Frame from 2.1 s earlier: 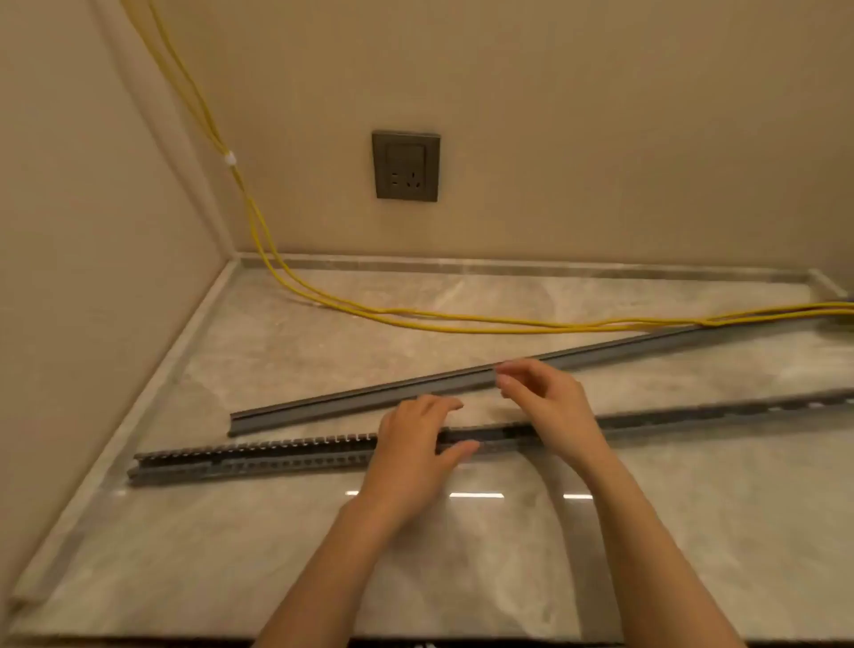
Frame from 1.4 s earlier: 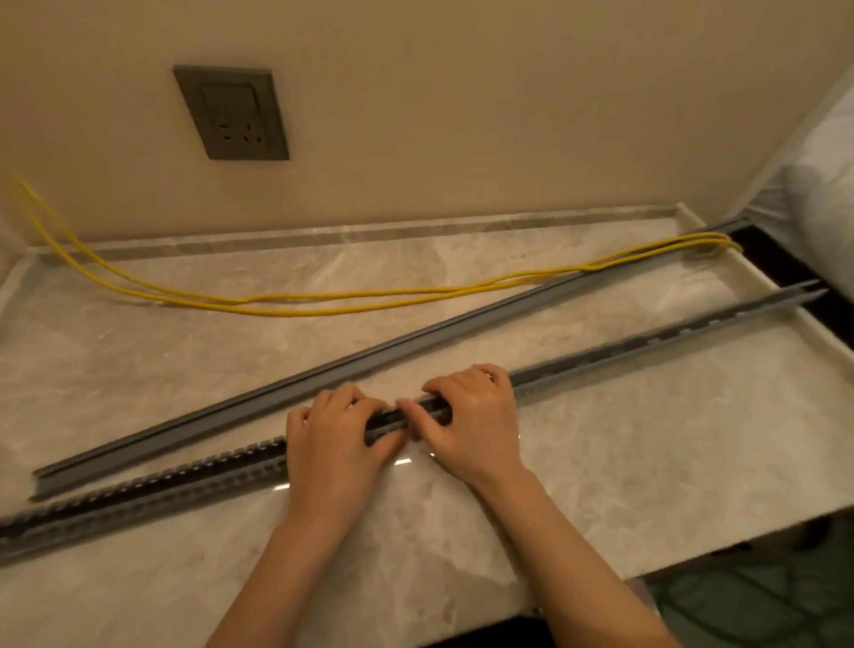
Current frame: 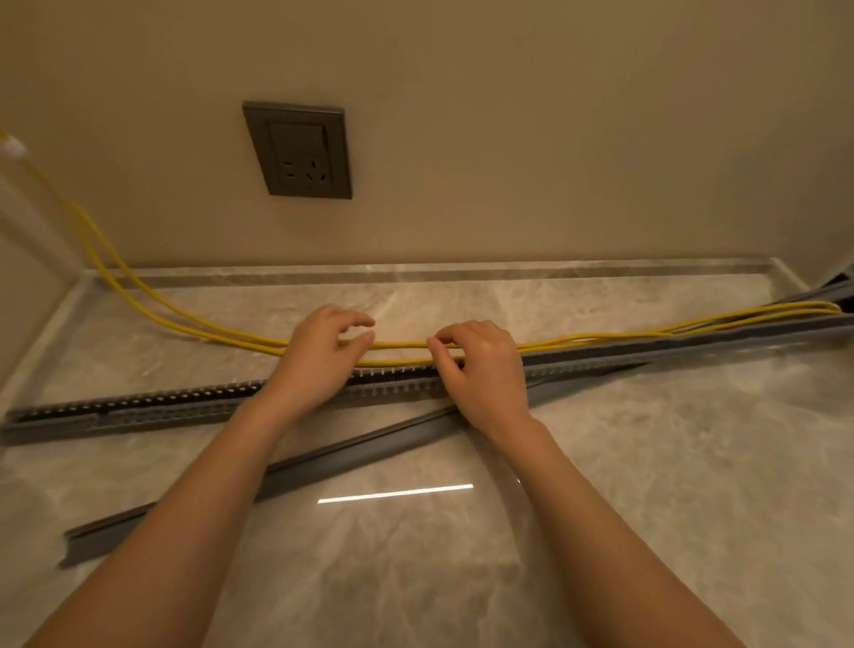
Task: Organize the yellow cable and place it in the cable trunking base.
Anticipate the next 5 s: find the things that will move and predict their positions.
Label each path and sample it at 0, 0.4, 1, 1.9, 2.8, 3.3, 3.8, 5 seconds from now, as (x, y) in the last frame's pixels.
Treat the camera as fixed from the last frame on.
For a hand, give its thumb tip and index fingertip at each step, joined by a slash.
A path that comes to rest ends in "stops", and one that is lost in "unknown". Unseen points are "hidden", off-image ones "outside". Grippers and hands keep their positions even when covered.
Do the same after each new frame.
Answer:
yellow cable: (398, 347) (276, 351) (194, 387) (221, 400) (200, 406) (194, 408) (202, 408) (227, 408)
gray slotted trunking base: (427, 379) (449, 378) (416, 379) (427, 378) (412, 386) (406, 384) (411, 386) (424, 382)
left hand: (371, 328)/(375, 319) (279, 346)/(274, 328) (97, 337)/(74, 354) (64, 365)/(28, 370) (17, 395)/outside (28, 382)/outside (8, 413)/outside (136, 419)/(118, 391)
right hand: (433, 335)/(435, 342) (284, 394)/(284, 337) (269, 386)/(270, 337) (305, 368)/(297, 356) (292, 385)/(260, 377) (285, 389)/(255, 376) (286, 397)/(259, 375) (311, 396)/(284, 371)

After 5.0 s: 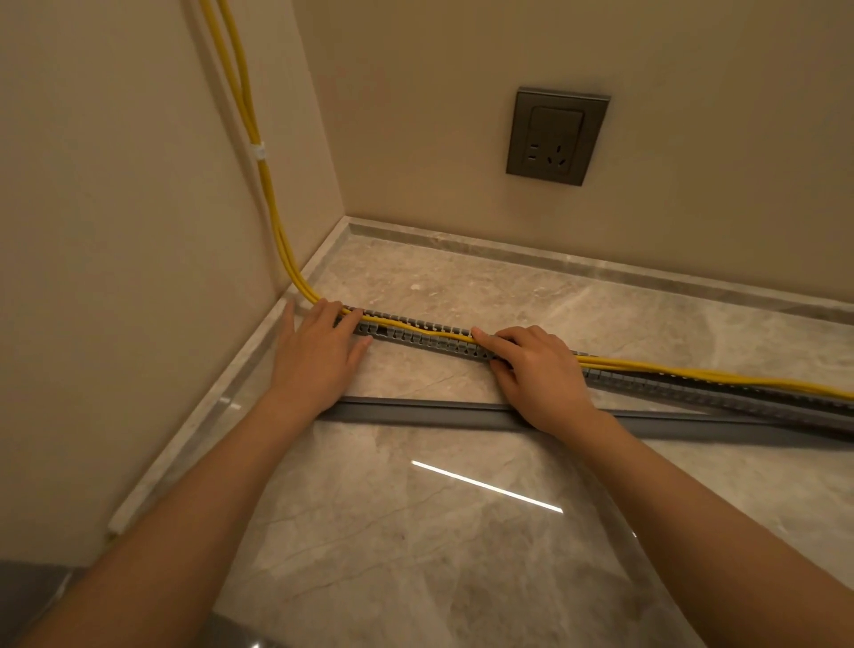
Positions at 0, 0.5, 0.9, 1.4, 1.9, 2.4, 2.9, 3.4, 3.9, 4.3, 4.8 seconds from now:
yellow cable: (456, 337) (458, 336) (458, 337) (459, 337) (458, 337) (459, 338) (452, 339) (477, 344) (573, 356) (619, 369) (619, 372)
gray slotted trunking base: (607, 378) (610, 379) (610, 378) (608, 379) (607, 379) (607, 380) (606, 380) (622, 379) (661, 383) (675, 387) (707, 392)
left hand: (366, 332)/(357, 309) (362, 334)/(347, 324) (362, 325)/(363, 307) (329, 338)/(337, 304) (323, 326)/(323, 320) (346, 323)/(333, 315) (394, 340)/(383, 328) (478, 365)/(469, 342) (524, 364)/(501, 350) (604, 401)/(590, 375) (606, 405)/(587, 375)
right hand: (496, 358)/(477, 329) (496, 359)/(478, 328) (496, 359)/(477, 327) (494, 360)/(479, 329) (494, 359)/(478, 328) (495, 360)/(479, 329) (495, 361)/(478, 338) (500, 366)/(480, 340) (645, 382)/(629, 360) (663, 382)/(643, 375) (662, 398)/(641, 379)

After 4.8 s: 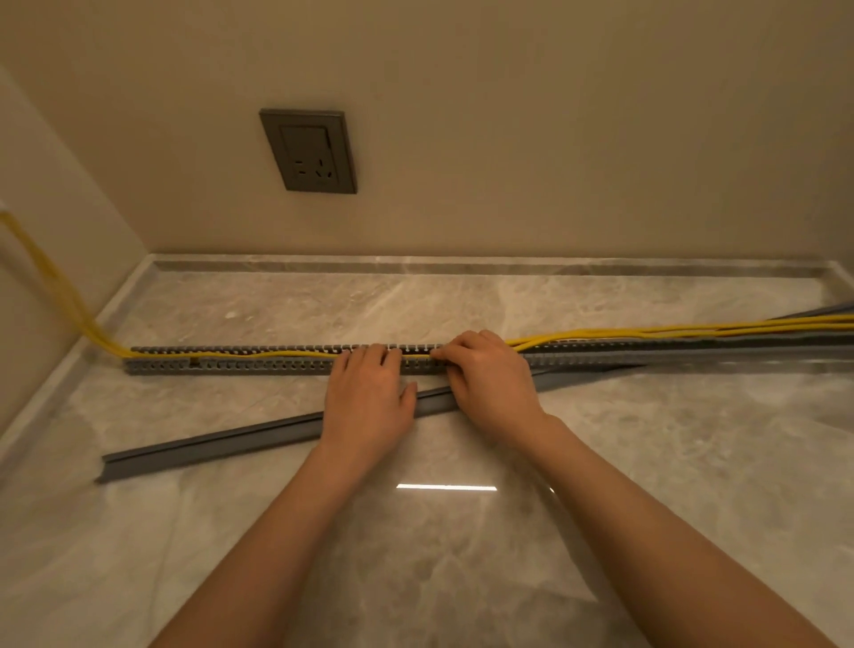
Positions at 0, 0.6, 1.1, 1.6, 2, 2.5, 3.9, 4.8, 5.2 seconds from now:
yellow cable: (416, 357) (495, 345) (518, 345) (527, 349) (522, 351) (522, 352) (572, 350) (651, 344) (659, 344)
gray slotted trunking base: (487, 358) (509, 358) (475, 360) (506, 356) (519, 359) (523, 359) (531, 358) (552, 357) (544, 359)
left hand: (408, 390)/(393, 366) (497, 382)/(487, 360) (477, 378)/(487, 364) (487, 352)/(495, 348) (488, 349)/(499, 339) (500, 353)/(497, 355) (580, 372)/(558, 346) (664, 390)/(650, 340) (658, 385)/(646, 348)
right hand: (454, 371)/(435, 358) (510, 371)/(490, 351) (566, 350)/(569, 323) (590, 356)/(596, 340) (606, 357)/(595, 336) (586, 389)/(591, 348) (585, 371)/(582, 331) (678, 393)/(671, 333) (663, 397)/(669, 335)

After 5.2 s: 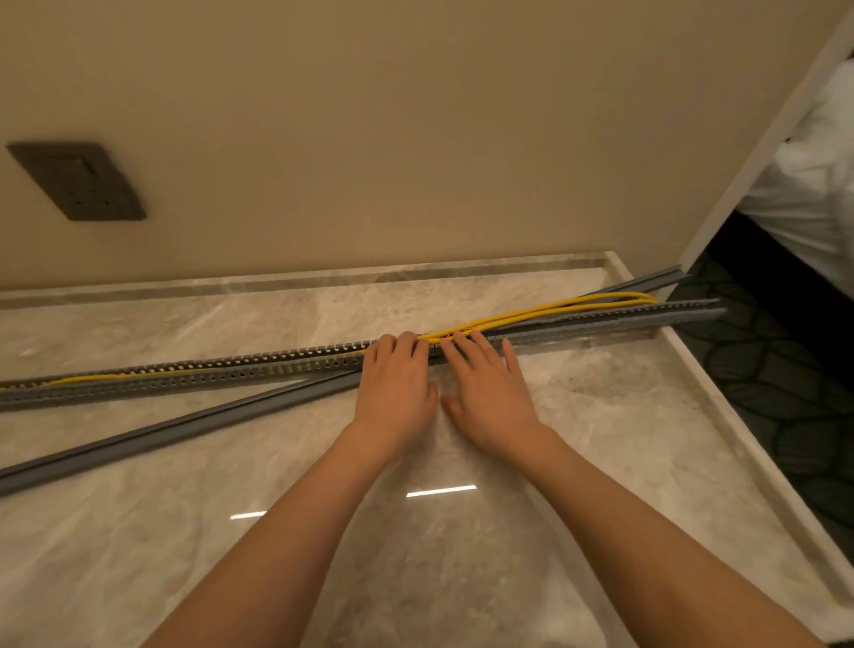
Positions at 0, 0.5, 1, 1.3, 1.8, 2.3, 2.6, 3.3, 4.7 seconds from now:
yellow cable: (434, 338) (435, 335) (390, 343) (393, 344) (391, 349) (389, 349) (401, 348) (443, 344) (459, 346)
gray slotted trunking base: (327, 362) (329, 364) (332, 362) (329, 366) (329, 367) (332, 364) (335, 362) (370, 361) (394, 365)
left hand: (431, 375)/(426, 343) (422, 381)/(419, 356) (469, 357)/(458, 331) (471, 342)/(463, 331) (480, 343)/(470, 352) (475, 365)/(468, 364) (502, 347)/(490, 358) (547, 331)/(531, 333) (550, 345)/(541, 344)
right hand: (440, 385)/(443, 329) (438, 386)/(442, 331) (504, 349)/(492, 306) (543, 323)/(534, 287) (532, 346)/(519, 326) (530, 349)/(529, 344) (538, 355)/(524, 335) (792, 237)/(753, 249) (765, 270)/(700, 279)

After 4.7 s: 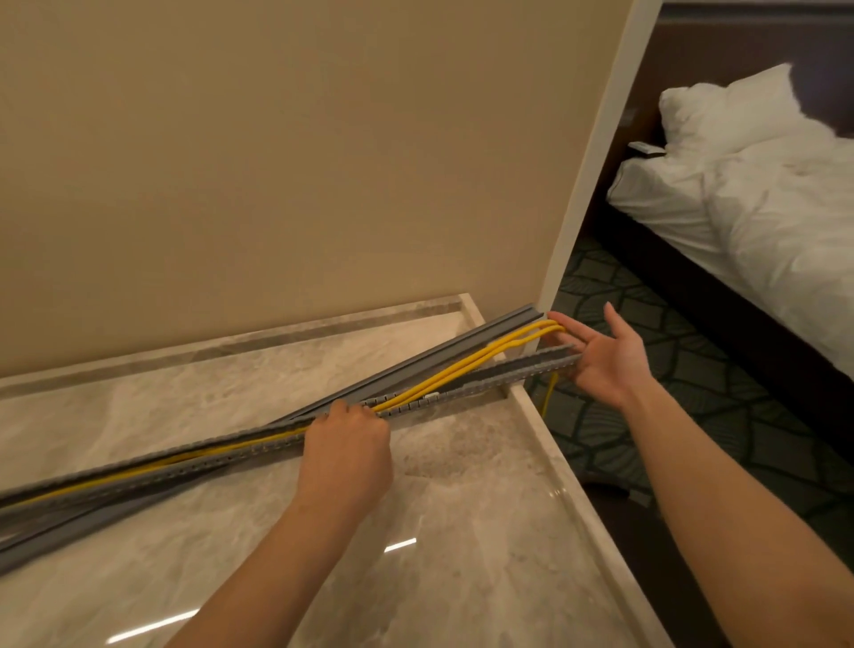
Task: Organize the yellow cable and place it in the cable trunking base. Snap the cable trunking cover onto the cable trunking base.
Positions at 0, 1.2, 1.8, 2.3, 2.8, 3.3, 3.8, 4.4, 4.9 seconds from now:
yellow cable: (267, 440) (273, 430) (273, 429) (270, 431) (235, 425) (25, 444) (25, 444) (25, 444) outside
gray slotted trunking base: (240, 450) (245, 441) (252, 441) (256, 442) (198, 430) stops
left hand: (368, 426)/(367, 422) (377, 424)/(369, 423) (374, 424)/(370, 422) (384, 423)/(370, 421) (375, 444)/(361, 399) (238, 582)/(243, 534) outside outside outside
right hand: (600, 305)/(545, 319) (572, 357)/(568, 360) (508, 391)/(508, 357) (502, 395)/(506, 362) (500, 402)/(504, 362) (324, 508)/(319, 444) outside outside outside

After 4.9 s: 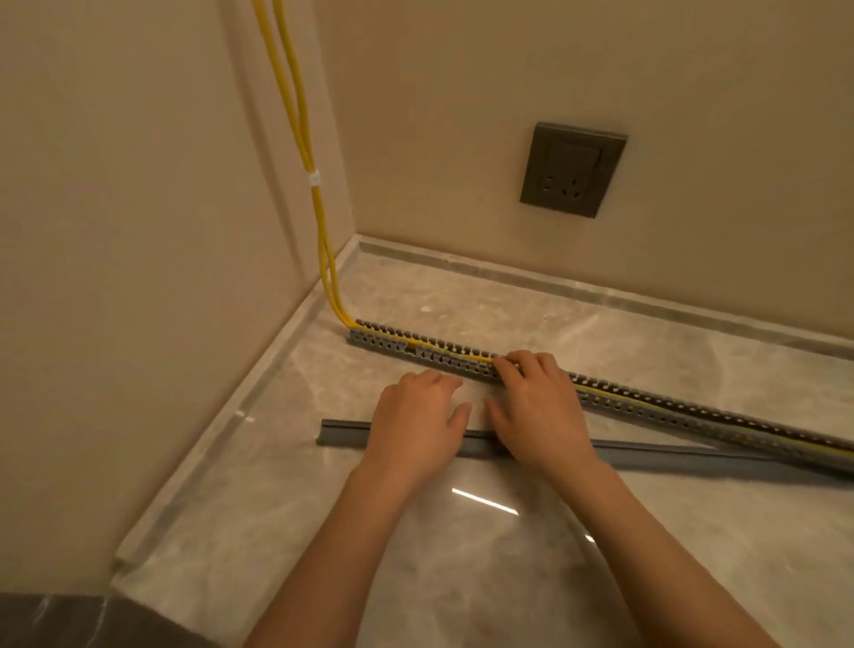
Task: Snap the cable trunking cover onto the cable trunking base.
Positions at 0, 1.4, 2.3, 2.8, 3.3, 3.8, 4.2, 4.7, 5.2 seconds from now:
yellow cable: (480, 359) (504, 356) stops
gray smooth trunking cover: (634, 456) (606, 453) (579, 452) (589, 459) (597, 438) (646, 419) (658, 393) (677, 364) (678, 384)
left hand: (472, 395)/(466, 366) (559, 463)/(547, 434) (515, 452)/(464, 463) (555, 494)/(496, 456) (576, 467)/(534, 431) (469, 393)/(417, 358) (455, 366)/(411, 340) (480, 326)/(438, 319) (423, 319)/(420, 305)
right hand: (496, 404)/(501, 374) (619, 471)/(646, 450) (668, 411)/(661, 477) (633, 398)/(670, 481) (542, 378)/(572, 434) (557, 352)/(586, 404) (493, 332)/(527, 356) (492, 332)/(514, 317) (494, 340)/(513, 324)

